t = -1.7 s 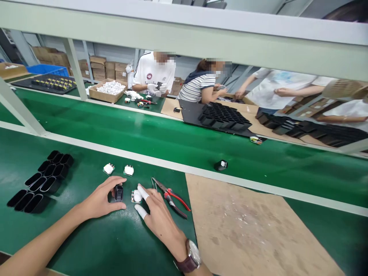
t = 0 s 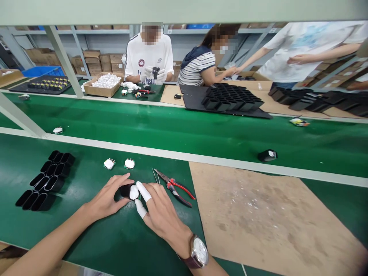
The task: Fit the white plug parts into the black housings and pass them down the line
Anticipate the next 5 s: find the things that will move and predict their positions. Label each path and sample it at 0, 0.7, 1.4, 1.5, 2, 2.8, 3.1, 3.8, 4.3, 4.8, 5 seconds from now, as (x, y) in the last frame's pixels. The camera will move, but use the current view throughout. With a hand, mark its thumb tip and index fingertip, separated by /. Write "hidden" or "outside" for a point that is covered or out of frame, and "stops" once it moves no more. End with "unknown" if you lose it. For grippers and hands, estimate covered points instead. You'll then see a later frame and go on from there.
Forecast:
white plug part: (134, 192) (133, 192) (124, 190) (125, 188) (126, 190) (126, 192) (124, 191) (122, 193) (121, 192) (123, 191) (126, 192)
metal tweezers: (156, 178) (156, 178) (152, 177) (146, 183) (138, 190) (137, 193) (144, 184) (132, 183) stops
left hand: (128, 196)/(130, 173) (128, 200)/(131, 177) (125, 196)/(129, 175) (126, 195)/(128, 174) (127, 197)/(129, 176) (128, 199)/(131, 178) (127, 200)/(130, 178) (128, 200)/(133, 180) (128, 200)/(133, 180) (128, 200)/(133, 180) (129, 200)/(134, 185)
right hand: (142, 198)/(136, 181) (138, 202)/(135, 199) (161, 189)/(153, 183) (159, 192)/(149, 184) (154, 196)/(146, 198) (152, 200)/(147, 206) (160, 192)/(151, 189) (137, 201)/(128, 192) (137, 201)/(127, 191) (139, 201)/(132, 192) (143, 196)/(137, 184)

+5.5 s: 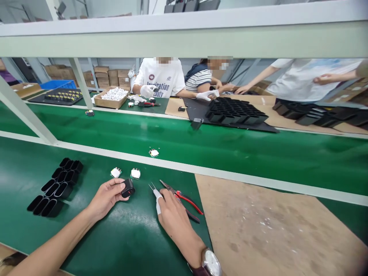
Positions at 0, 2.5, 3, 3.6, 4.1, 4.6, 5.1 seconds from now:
black housing: (128, 188) (185, 162) stops
metal tweezers: (154, 189) hidden (164, 197) stops
black housing: hidden hidden hidden (74, 168) (118, 189) (126, 197) (127, 194)
white plug part: (154, 153) hidden (139, 207) (138, 212) (141, 212) (142, 209) (140, 201)

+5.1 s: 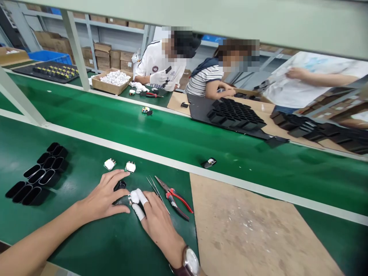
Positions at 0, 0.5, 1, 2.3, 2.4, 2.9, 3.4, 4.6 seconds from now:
metal tweezers: (158, 194) (158, 194) (158, 194) (158, 194) (158, 194) (158, 194) (158, 194) (141, 197)
black housing: (120, 187) (121, 187) (119, 189) (125, 195) (126, 195) stops
left hand: (128, 206)/(129, 193) (129, 201)/(126, 198) (122, 199)/(126, 176) (125, 199)/(135, 180) (125, 199)/(135, 180) (126, 201)/(137, 181) (127, 206)/(135, 182) (127, 203)/(133, 178)
right hand: (142, 204)/(137, 193) (146, 207)/(135, 197) (142, 203)/(139, 188) (141, 207)/(139, 189) (141, 207)/(140, 189) (139, 207)/(138, 187) (134, 210)/(133, 207) (153, 205)/(145, 205)

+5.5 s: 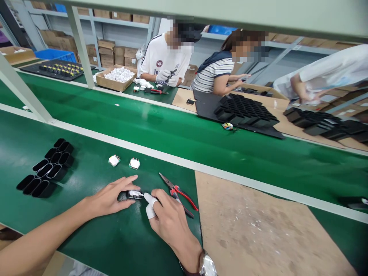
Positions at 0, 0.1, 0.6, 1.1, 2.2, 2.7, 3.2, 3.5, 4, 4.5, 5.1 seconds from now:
metal tweezers: (144, 195) (145, 197) (151, 189) (149, 188) (149, 188) (149, 188) (149, 188) (149, 188) (149, 190) (145, 190) (141, 190)
black housing: (128, 196) (128, 197) (130, 195) (125, 195) (126, 196) (126, 197) (125, 196) (125, 196) (127, 196) (130, 189) (131, 189)
left hand: (131, 201)/(138, 176) (131, 201)/(138, 176) (132, 202)/(134, 186) (132, 203)/(136, 185) (131, 202)/(137, 184) (132, 202)/(137, 183) (132, 202)/(137, 183) (132, 201)/(136, 183) (131, 201)/(138, 182) (128, 192)/(134, 176) (129, 191)/(136, 177)
right hand: (156, 203)/(148, 203) (157, 202)/(148, 200) (162, 199)/(152, 190) (141, 204)/(133, 191) (139, 205)/(133, 193) (141, 205)/(137, 193) (141, 205)/(137, 194) (139, 206)/(134, 193) (156, 194)/(151, 186) (157, 198)/(150, 189) (156, 202)/(148, 201)

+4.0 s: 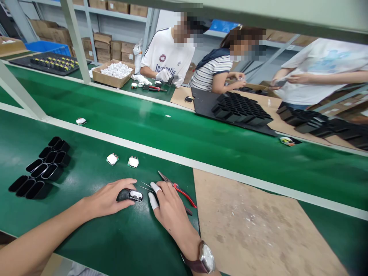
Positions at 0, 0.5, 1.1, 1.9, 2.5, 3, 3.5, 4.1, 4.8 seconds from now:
metal tweezers: (148, 188) (144, 188) (140, 188) (144, 186) (140, 191) (146, 185) (146, 185) (146, 185) (137, 178)
black housing: (127, 195) (135, 189) (142, 191) (143, 189) (139, 191) (140, 193) (139, 198) (140, 131) (174, 143)
white plug part: (136, 195) (143, 188) (150, 190) (150, 188) (145, 190) (142, 192) (142, 196) (142, 129) (176, 139)
white plug part: (81, 121) (81, 121) (81, 121) (81, 121) (81, 121) (81, 121) (81, 121) (81, 121) (182, 147)
left hand: (130, 200)/(137, 181) (127, 191)/(133, 175) (128, 190)/(135, 176) (128, 190)/(133, 174) (128, 191)/(133, 174) (129, 195)/(133, 174) (130, 197)/(136, 177) (122, 131)/(119, 119) (173, 147)/(173, 140)
right hand: (156, 193)/(150, 184) (156, 196)/(149, 188) (156, 200)/(148, 200) (159, 196)/(151, 184) (153, 199)/(148, 182) (159, 194)/(150, 183) (151, 196)/(146, 184) (137, 211)/(135, 214) (151, 194)/(148, 190)

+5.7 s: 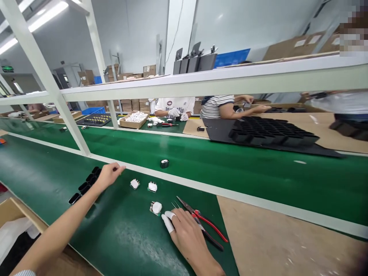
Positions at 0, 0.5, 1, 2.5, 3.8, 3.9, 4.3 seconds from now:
metal tweezers: (175, 205) (191, 224) stops
cluster of black housings: (87, 186) (89, 191) (89, 192) (96, 189) stops
left hand: (124, 169)/(123, 169) (103, 168)/(104, 168) (107, 172)/(102, 175) (109, 199)/(101, 183) (117, 183)/(113, 184) (119, 187)/(117, 183) (113, 195)/(108, 178)
right hand: (173, 216)/(169, 218) (161, 219)/(155, 204) (161, 219)/(156, 205) (164, 221)/(159, 210) stops

